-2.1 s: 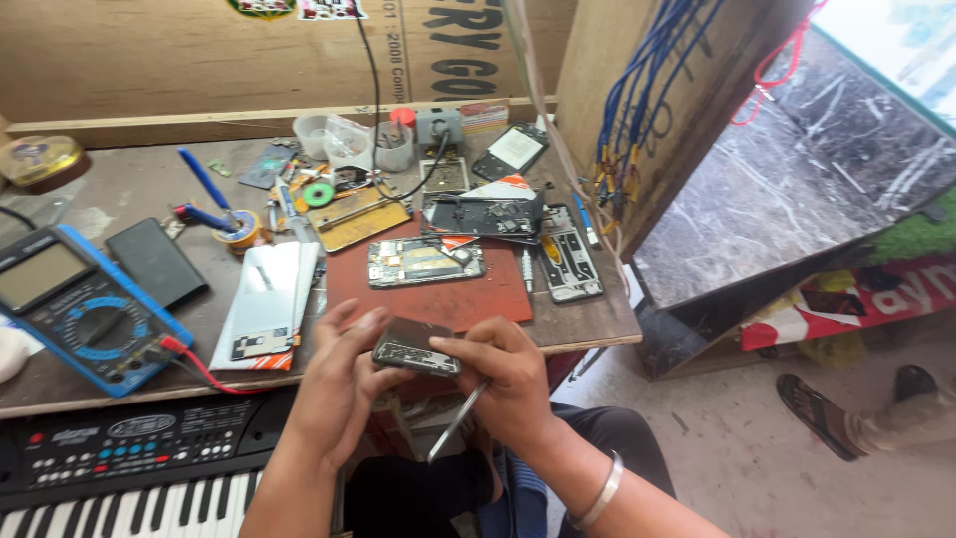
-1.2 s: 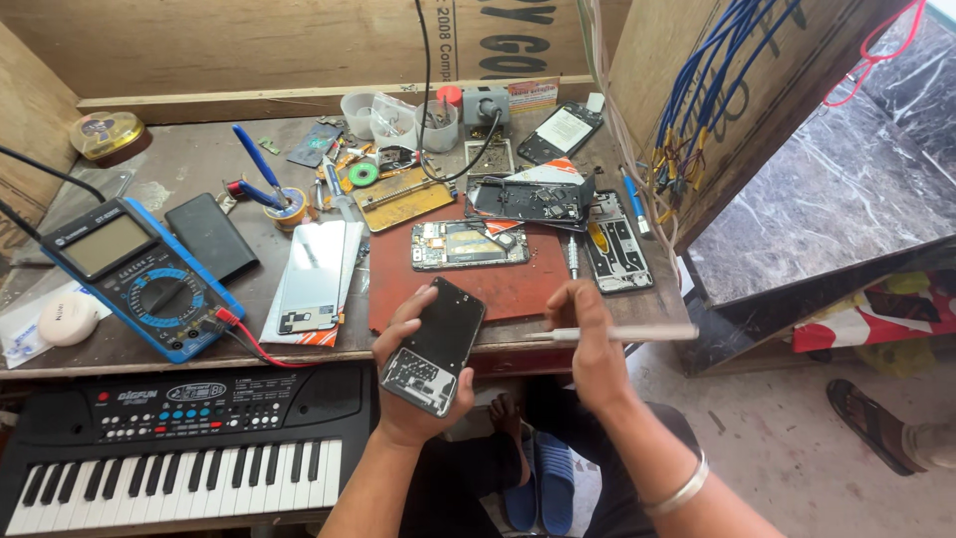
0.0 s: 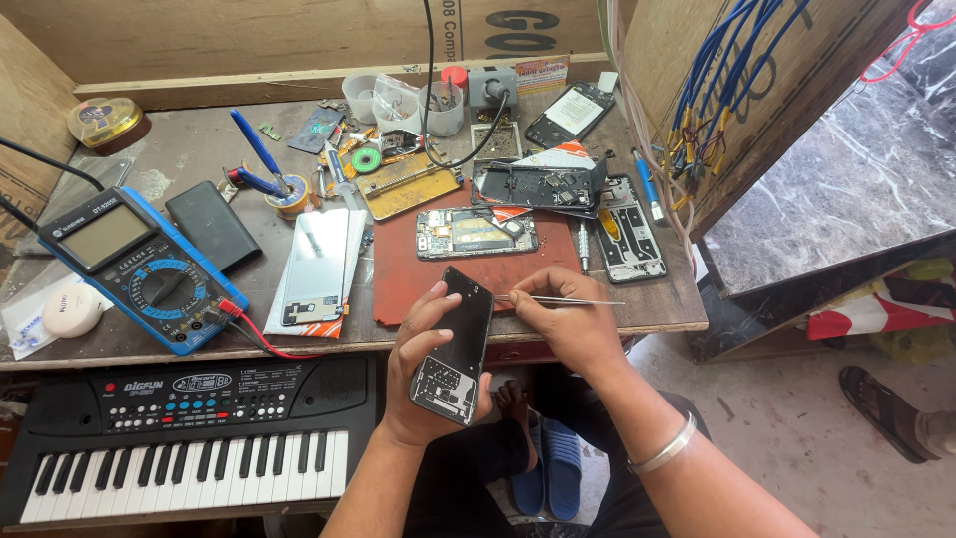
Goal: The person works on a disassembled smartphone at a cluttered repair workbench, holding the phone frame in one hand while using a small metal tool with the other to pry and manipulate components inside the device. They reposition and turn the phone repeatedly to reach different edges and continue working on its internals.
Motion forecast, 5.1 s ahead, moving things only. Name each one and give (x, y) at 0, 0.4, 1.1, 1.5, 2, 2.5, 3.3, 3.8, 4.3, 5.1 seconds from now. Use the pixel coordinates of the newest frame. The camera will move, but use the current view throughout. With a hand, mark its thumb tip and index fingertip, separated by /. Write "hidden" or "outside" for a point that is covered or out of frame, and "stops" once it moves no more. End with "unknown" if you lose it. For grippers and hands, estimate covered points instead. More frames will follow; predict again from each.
black smartphone frame: (453, 345) (447, 338) (437, 332) (440, 333) (438, 332) (437, 331) (436, 331) (436, 330) (440, 334) (449, 335)
left hand: (491, 372)/(445, 333) (483, 363)/(438, 323) (469, 358)/(426, 311) (473, 359)/(431, 313) (471, 357)/(428, 313) (470, 357)/(427, 313) (468, 355)/(425, 311) (467, 354)/(424, 310) (474, 362)/(431, 316) (482, 364)/(443, 318)

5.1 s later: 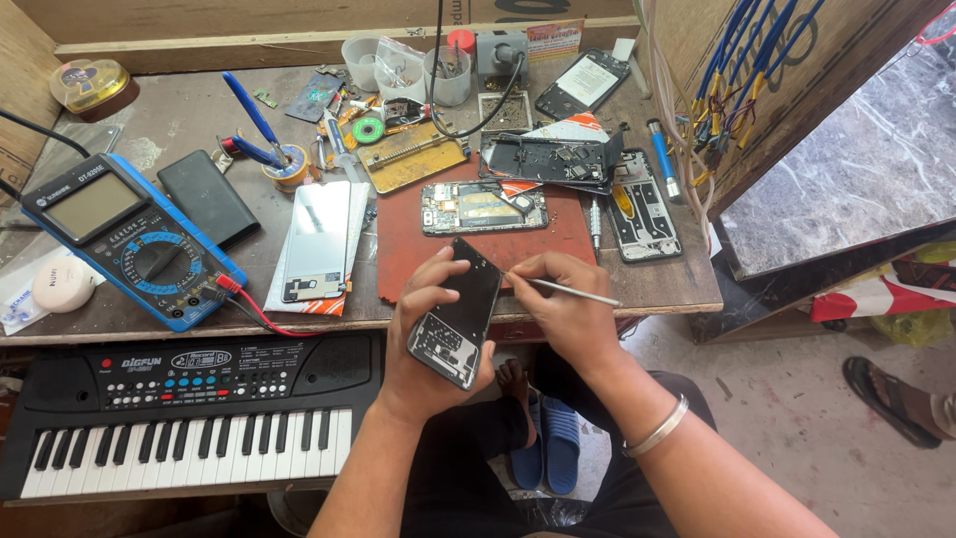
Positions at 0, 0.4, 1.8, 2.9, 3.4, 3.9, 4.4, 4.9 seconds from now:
black smartphone frame: (456, 314) (431, 287) (436, 295) (435, 294) (435, 297) (438, 298) (436, 297) (430, 283)
metal tweezers: (563, 290) (559, 288) (570, 280) (571, 277) (567, 276) (565, 273) (572, 277) (610, 260)
left hand: (489, 344)/(450, 296) (455, 318)/(421, 259) (465, 328)/(425, 272) (464, 328)/(425, 273) (463, 330)/(426, 274) (464, 331)/(427, 277) (465, 330)/(427, 275) (447, 319)/(414, 257)
right hand: (511, 278)/(520, 276) (509, 278)/(515, 273) (511, 276)/(517, 273) (513, 275)/(520, 272) (506, 270)/(515, 266) (503, 269)/(512, 267) (511, 272)/(523, 272) (554, 233)/(540, 237)

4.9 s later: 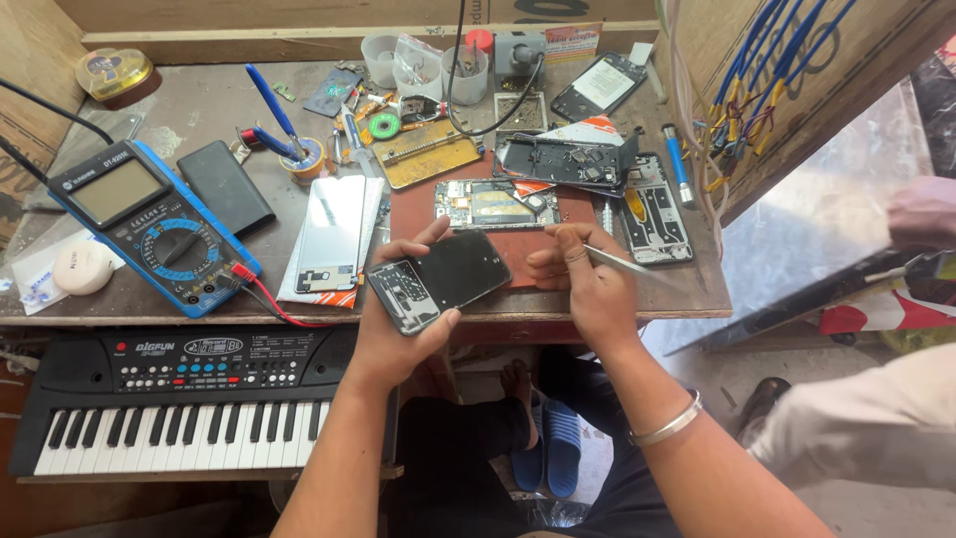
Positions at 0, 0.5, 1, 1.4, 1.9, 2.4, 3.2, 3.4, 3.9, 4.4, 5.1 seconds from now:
black smartphone frame: (441, 279) (457, 256) (463, 266) (460, 256) (461, 259) (459, 257) (470, 265) stops
metal tweezers: (620, 263) (606, 290) (583, 307) (612, 291) (599, 302) (592, 309) (613, 300) (607, 292) (595, 311) (603, 305) (611, 295)
left hand: (456, 316)/(426, 253) (464, 294)/(438, 225) (471, 306)/(449, 236) (459, 294)/(439, 222) (467, 300)/(443, 225) (462, 295)/(441, 222) (476, 301)/(459, 233) stops
right hand: (564, 234)/(550, 238) (545, 253)/(558, 245) (539, 247)/(557, 266) (559, 243)/(588, 237) (541, 256)/(572, 255) (562, 256)/(577, 257) (561, 277)/(567, 272) (558, 276)/(565, 271) stops

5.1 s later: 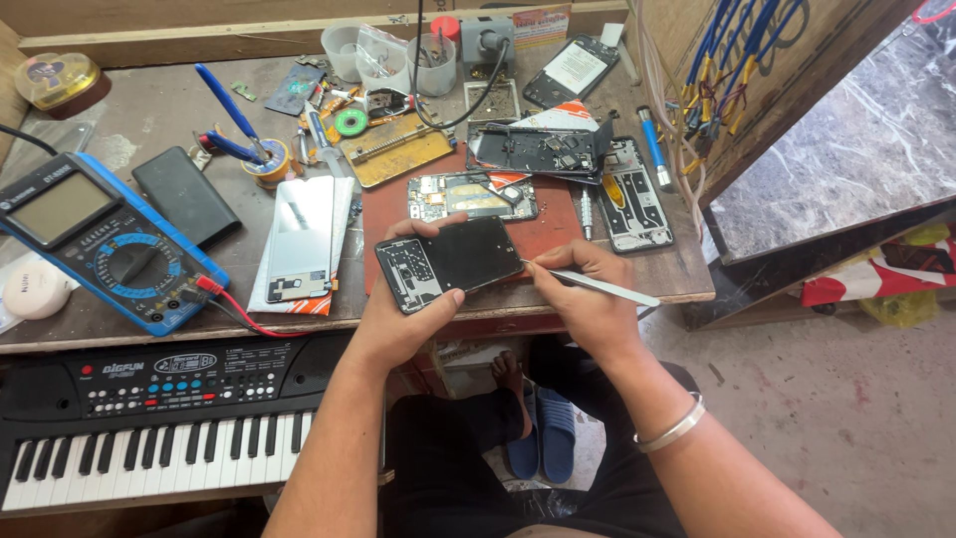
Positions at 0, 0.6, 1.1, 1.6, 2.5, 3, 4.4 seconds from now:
metal tweezers: (595, 284) (597, 288) (605, 285) (655, 309) (585, 288) (604, 291) (598, 302)
left hand: (458, 298)/(435, 234) (458, 300)/(434, 236) (457, 303)/(436, 237) (437, 289)/(417, 221) (437, 296)/(414, 223) (424, 271)/(421, 202) (463, 296)/(434, 241)
right hand: (534, 270)/(542, 264) (534, 271)/(541, 269) (541, 267)/(550, 270) (595, 283)/(591, 274) (551, 253)/(565, 242) (559, 241)/(569, 247) (547, 288)/(554, 289)

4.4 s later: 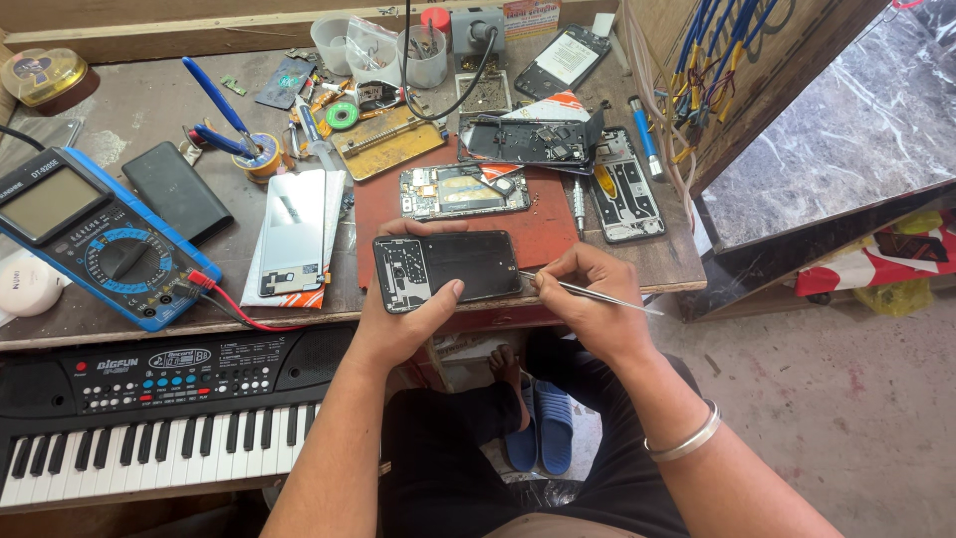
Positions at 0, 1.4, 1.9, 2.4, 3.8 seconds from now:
metal tweezers: (592, 293) (581, 263) (597, 252) (574, 246) (591, 250)
left hand: (457, 288)/(427, 233) (459, 285)/(427, 233) (444, 266)/(422, 220) (445, 277)/(424, 230) (447, 274)/(424, 229)
right hand: (540, 280)/(547, 280) (527, 245)/(529, 244) (537, 236)/(543, 232) (531, 248)/(538, 249) (529, 248)/(533, 244)

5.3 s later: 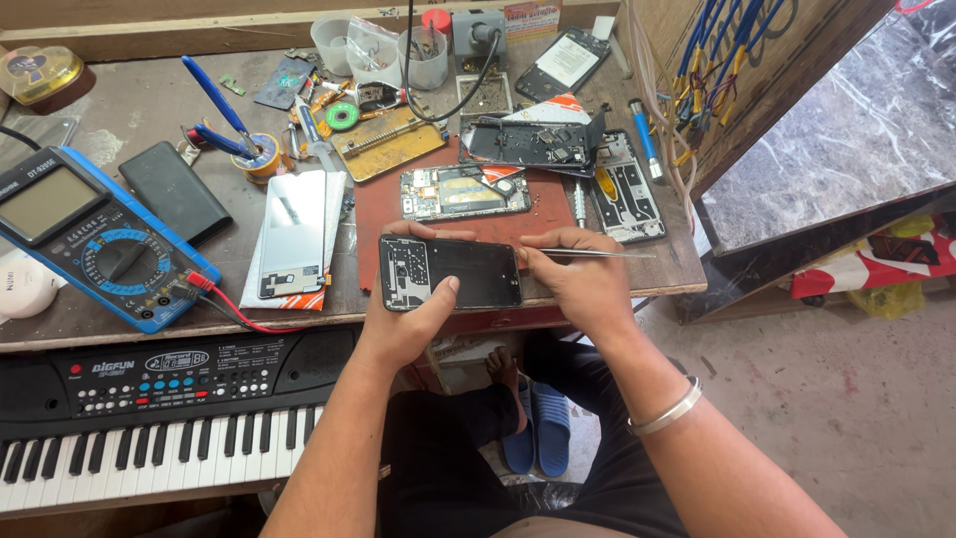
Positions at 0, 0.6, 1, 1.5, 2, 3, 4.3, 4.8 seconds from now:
black smartphone frame: (450, 273) (449, 265) (444, 263) (442, 260) (442, 264) (461, 256) (455, 264) (456, 264)
metal tweezers: (586, 251) (576, 258) (627, 254) (609, 253) (595, 288) (575, 319) (638, 257) (584, 227)
left hand: (451, 285)/(431, 237) (443, 272)/(429, 229) (434, 261)/(419, 218) (428, 252)/(426, 212) (427, 250)/(426, 204) (387, 220)/(411, 228) (454, 276)/(468, 273) (454, 278)/(469, 270)
right hand: (523, 253)/(522, 245) (513, 245)/(515, 237) (551, 243)/(562, 239) (582, 226)/(548, 224) (521, 263)/(543, 262) (513, 281)/(548, 278) (597, 200)/(580, 209) (536, 231)/(535, 229)

